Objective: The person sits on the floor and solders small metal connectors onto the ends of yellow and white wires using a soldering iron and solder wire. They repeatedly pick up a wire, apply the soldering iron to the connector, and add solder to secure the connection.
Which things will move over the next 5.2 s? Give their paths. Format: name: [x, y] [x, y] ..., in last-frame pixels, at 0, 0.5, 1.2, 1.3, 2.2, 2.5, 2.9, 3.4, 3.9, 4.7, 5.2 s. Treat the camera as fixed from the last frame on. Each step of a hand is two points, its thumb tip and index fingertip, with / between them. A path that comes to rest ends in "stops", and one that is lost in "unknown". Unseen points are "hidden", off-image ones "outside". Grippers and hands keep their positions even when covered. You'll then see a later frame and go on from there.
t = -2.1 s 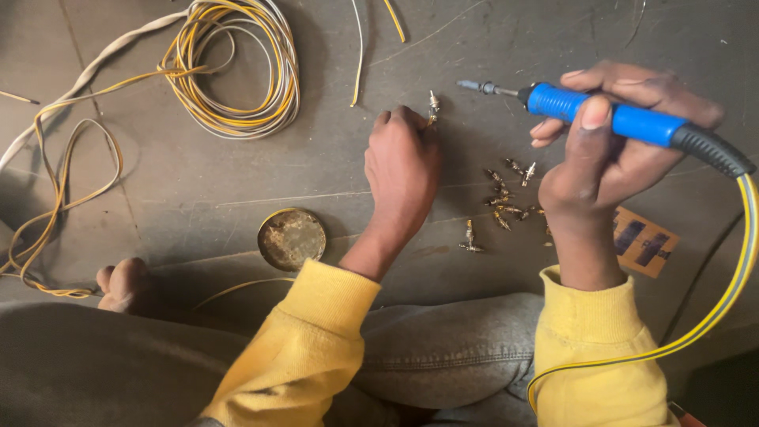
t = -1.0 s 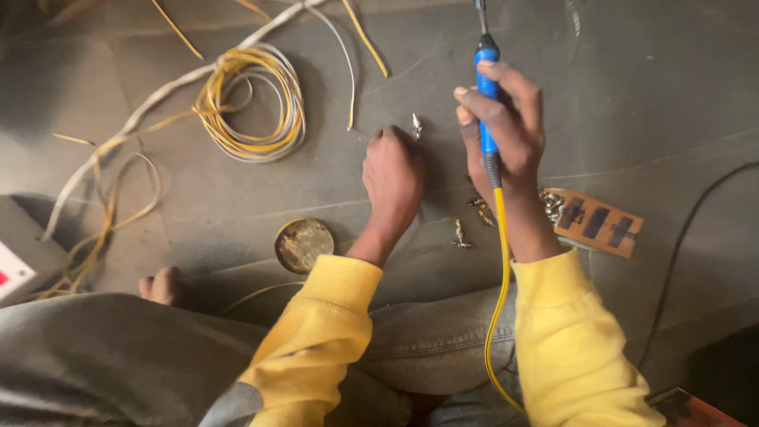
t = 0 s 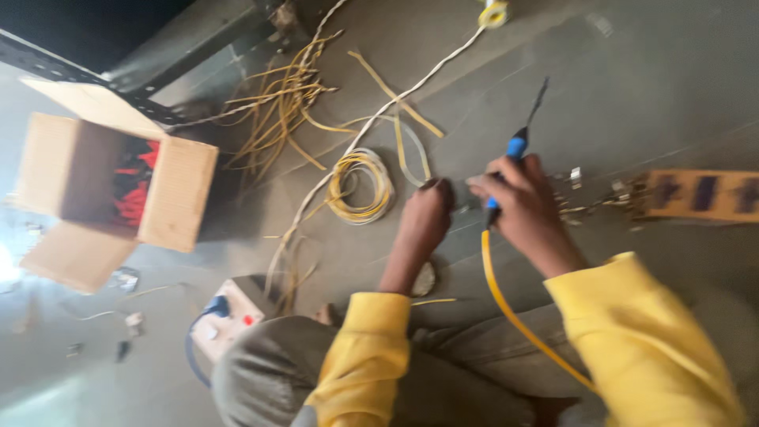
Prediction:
blue soldering iron: [515, 151] [497, 152] [488, 153] stops
round yellow flux tin: [423, 280] [423, 280] [423, 280] [423, 280] [423, 280] [423, 280] [423, 280] [423, 280] [423, 280] [430, 262] [484, 140]
short yellow wire: [402, 157] [386, 150] [370, 148] [369, 149] [365, 160] [370, 162] [372, 164] [373, 164] [370, 159] [353, 153] [359, 158]
small metal connector: [463, 210] [453, 201] [452, 195] [451, 192] [449, 194] [451, 191] [452, 191] [452, 189] [460, 195] [438, 175] [442, 176]
left hand: [443, 205]/[447, 197] [434, 200]/[437, 194] [442, 188]/[438, 182] [443, 186]/[438, 180] [442, 195]/[439, 193] [439, 190]/[438, 191] [440, 188]/[437, 190] [445, 192]/[438, 192] [444, 193]/[439, 192] [421, 162]/[414, 165] [428, 167]/[423, 169]
right hand: [479, 192]/[475, 181] [486, 197]/[467, 186] [477, 196]/[464, 191] [473, 195]/[463, 190] [461, 197]/[455, 185] [460, 194]/[455, 186] [461, 194]/[456, 186] [464, 196]/[457, 187] [496, 186]/[468, 167] [417, 291]/[410, 239] [518, 172]/[489, 107]

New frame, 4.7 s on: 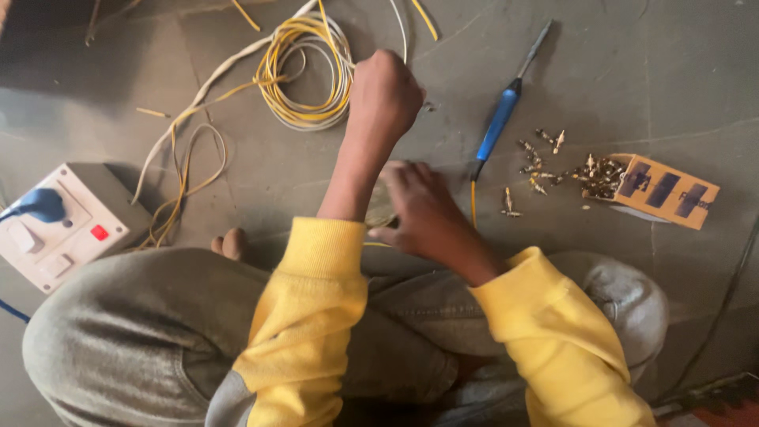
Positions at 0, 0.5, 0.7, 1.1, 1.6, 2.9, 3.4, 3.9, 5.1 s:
round yellow flux tin: [382, 204] [519, 73] [459, 75] [473, 28] [479, 24] [498, 59] [497, 53] [487, 57] [485, 51]
short yellow wire: [336, 45] [342, 54] [346, 56] [336, 61] [328, 53] [330, 18] [367, 30] [363, 32] [362, 27]
small metal connector: [428, 107] [434, 110] [434, 120] hidden hidden [432, 95] hidden hidden [462, 76]
left hand: [414, 85]/[404, 87] [421, 93]/[415, 95] [421, 97]/[414, 94] [402, 106]/[398, 100] [405, 103]/[401, 98] [422, 77]/[410, 79] [461, 58]/[445, 62] [449, 52]/[438, 54] [450, 49]/[440, 53]
right hand: [378, 231]/[387, 171] [587, 112]/[550, 31] [491, 114]/[483, 52] [495, 73]/[525, 45] [490, 33]/[503, 17] [552, 52]/[493, 50] [546, 49]/[499, 32] [531, 55]/[496, 26] [503, 66]/[495, 32]

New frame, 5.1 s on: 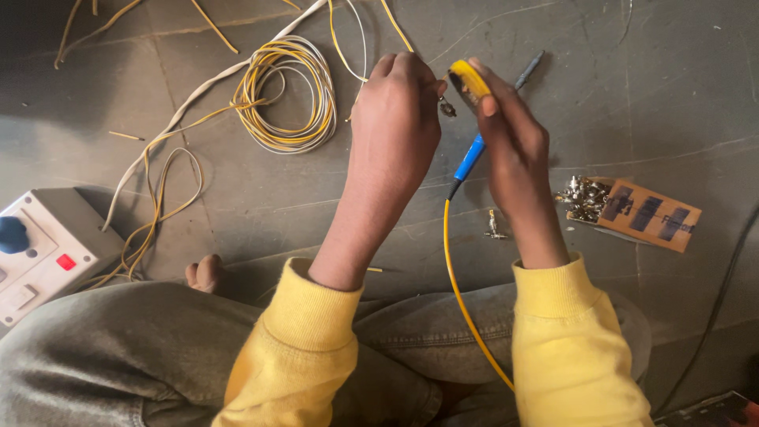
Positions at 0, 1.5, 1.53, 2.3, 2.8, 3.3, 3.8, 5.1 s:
blue soldering iron: [477, 148] [477, 148] [477, 148] [477, 148] [477, 148] [477, 148] [515, 111] [731, 93]
round yellow flux tin: [471, 88] [391, 216] stops
short yellow wire: [340, 53] [342, 50] [343, 52] [353, 66] [352, 69] [349, 68] stops
small metal connector: [446, 107] [428, 112] [427, 114] [431, 129] [432, 130] [432, 128] [431, 131] [429, 134]
left hand: [434, 79]/[423, 83] [408, 102]/[407, 100] [407, 104]/[409, 103] [413, 128]/[418, 127] [411, 122]/[410, 123] [409, 123]/[410, 124] stops
right hand: [489, 102]/[481, 63] [437, 139]/[440, 118] [438, 135]/[448, 114] [448, 134]/[439, 119] [442, 135]/[439, 123] [460, 116]/[470, 102] [503, 146]/[499, 113] outside

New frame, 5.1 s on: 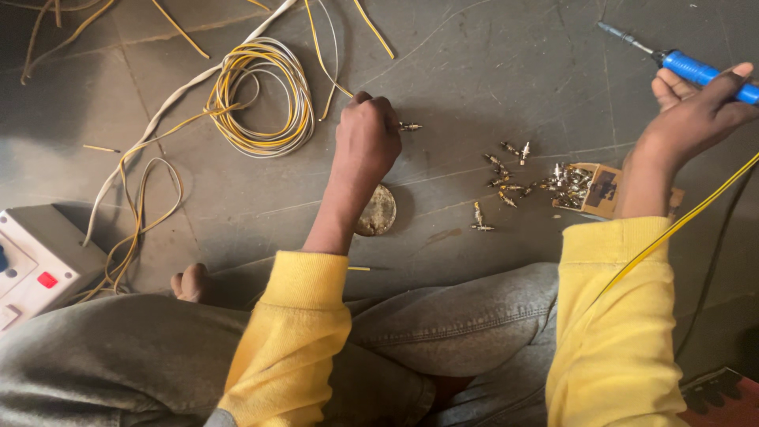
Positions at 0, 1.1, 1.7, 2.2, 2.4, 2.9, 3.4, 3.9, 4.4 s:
blue soldering iron: [700, 74] [681, 69] [457, 134] [396, 145] [377, 149] [327, 174] [369, 165] [299, 185] [319, 179]
short yellow wire: [324, 69] [330, 76] [334, 83] [337, 86] stops
right hand: [741, 75]/[739, 75] [729, 76]/[699, 64] [562, 106]/[568, 93] [503, 109]/[520, 106] [488, 110]/[506, 105] [450, 141]/[476, 127] [475, 135]/[501, 119] [439, 149]/[466, 136] [449, 143]/[473, 127]

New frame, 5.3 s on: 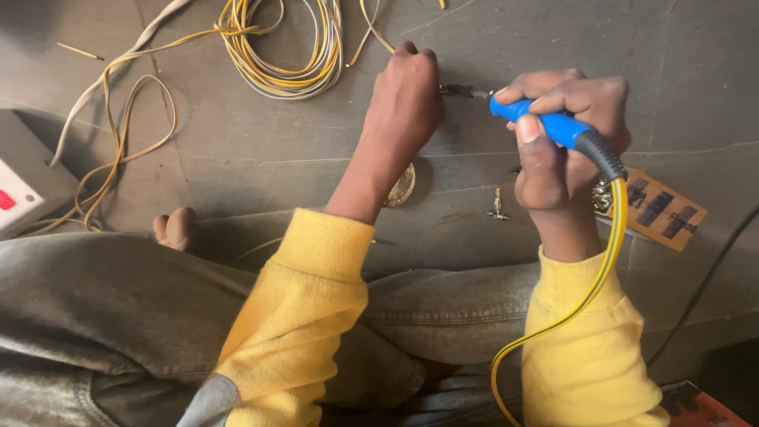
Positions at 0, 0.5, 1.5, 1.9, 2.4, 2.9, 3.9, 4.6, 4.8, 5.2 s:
blue soldering iron: [543, 119] [534, 122] [530, 122] [535, 120] [526, 125] [601, 63] [522, 77] stops
short yellow wire: [372, 28] [372, 28] [370, 30] [367, 28] [366, 30] [367, 27] [367, 31] [367, 30] [366, 26] [362, 13]
right hand: [526, 115]/[553, 101] [514, 122]/[538, 106] [512, 122]/[538, 106] [523, 119]/[550, 104] [511, 123]/[538, 106] [582, 82]/[595, 71] [503, 115]/[513, 108] [489, 115]/[500, 99] [486, 115]/[499, 95] [481, 110]/[493, 90]

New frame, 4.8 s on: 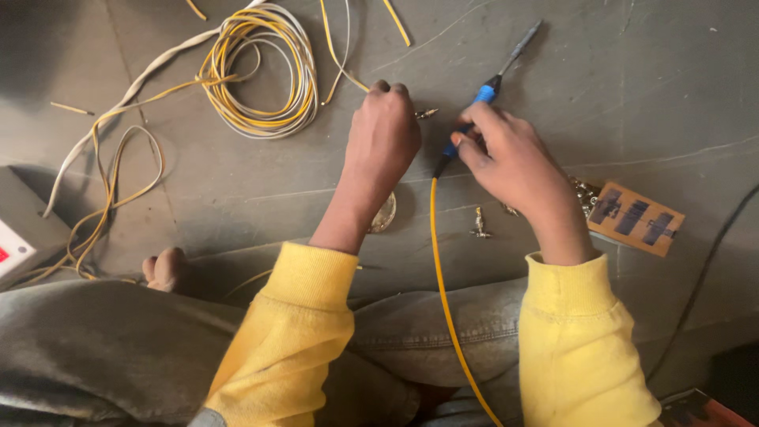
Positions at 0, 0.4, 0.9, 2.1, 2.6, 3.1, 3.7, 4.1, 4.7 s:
short yellow wire: [340, 68] [336, 57] [334, 54] [323, 32] outside outside outside hidden hidden
small metal connector: [426, 114] [428, 114] [426, 114] [432, 111] [414, 81] hidden hidden hidden hidden
short white wire: [349, 36] [349, 36] [349, 36] [349, 36] [349, 36] [349, 36] outside outside [44, 188]
left hand: [401, 115]/[401, 110] [407, 114]/[403, 111] [418, 116]/[403, 110] [412, 107]/[412, 98] [384, 92]/[397, 71] outside outside outside [74, 161]/[27, 190]
right hand: [457, 140]/[466, 121] [451, 135]/[460, 117] [444, 119]/[441, 98] [445, 121]/[444, 98] [452, 103]/[461, 72] [466, 88]/[473, 62] [457, 84]/[459, 70] [513, 112]/[517, 99] outside

